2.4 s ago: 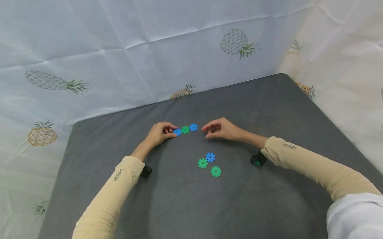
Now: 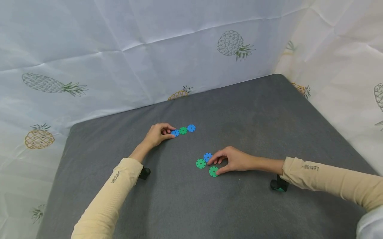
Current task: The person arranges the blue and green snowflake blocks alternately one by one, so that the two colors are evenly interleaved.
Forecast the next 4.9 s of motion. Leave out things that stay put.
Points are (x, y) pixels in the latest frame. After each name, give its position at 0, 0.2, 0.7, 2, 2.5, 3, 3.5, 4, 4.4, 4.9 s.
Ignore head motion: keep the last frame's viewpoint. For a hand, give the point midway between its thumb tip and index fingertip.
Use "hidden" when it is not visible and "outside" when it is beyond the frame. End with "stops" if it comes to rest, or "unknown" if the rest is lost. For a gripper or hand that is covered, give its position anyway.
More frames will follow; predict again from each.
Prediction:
green snowflake block: (214, 171) (214, 172) (215, 172) (211, 156) (207, 144) (204, 133) (203, 126) stops
right hand: (213, 172) (213, 173) (214, 176) (211, 159) (207, 146) (204, 135) (204, 127) (202, 125) stops

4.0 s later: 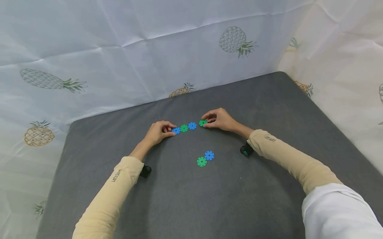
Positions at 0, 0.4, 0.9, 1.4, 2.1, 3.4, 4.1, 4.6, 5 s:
right hand: (203, 123) (202, 123) (202, 123) (203, 122) (202, 123) (208, 131) (208, 144) (208, 151) (209, 157)

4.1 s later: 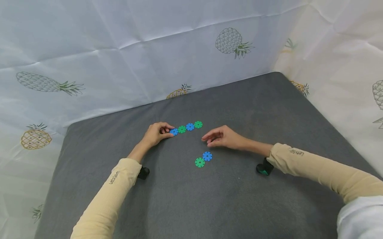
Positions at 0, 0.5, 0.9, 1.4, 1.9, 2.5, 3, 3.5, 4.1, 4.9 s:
blue snowflake block: (207, 156) (207, 156) (207, 156) (207, 156) (207, 156) (207, 155) (207, 156) (208, 156) (211, 141) (211, 129)
right hand: (206, 144) (206, 152) (206, 158) (206, 159) (207, 157) (206, 157) (207, 158) (207, 158) (211, 142) (212, 129)

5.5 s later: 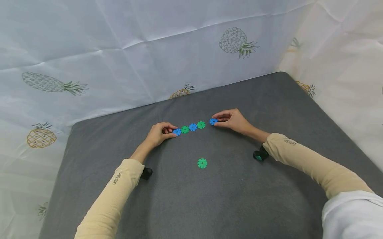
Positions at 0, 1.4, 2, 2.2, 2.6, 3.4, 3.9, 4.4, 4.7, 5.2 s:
right hand: (215, 121) (210, 122) (210, 123) (211, 123) (211, 122) (214, 123) (212, 132) (211, 141) (209, 147) (203, 160)

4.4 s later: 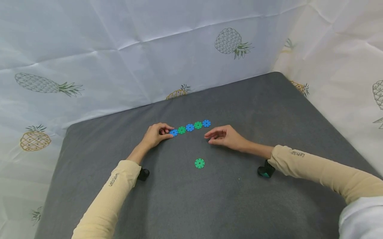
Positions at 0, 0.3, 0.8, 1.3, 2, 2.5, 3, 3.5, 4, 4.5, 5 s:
green snowflake block: (199, 163) (199, 163) (199, 163) (199, 163) (200, 163) (200, 163) (200, 155) (204, 145) (209, 139) (213, 131) (219, 125)
right hand: (208, 141) (206, 147) (200, 160) (200, 165) (199, 165) (199, 165) (200, 157) (205, 146) (210, 139) (215, 131) (222, 125)

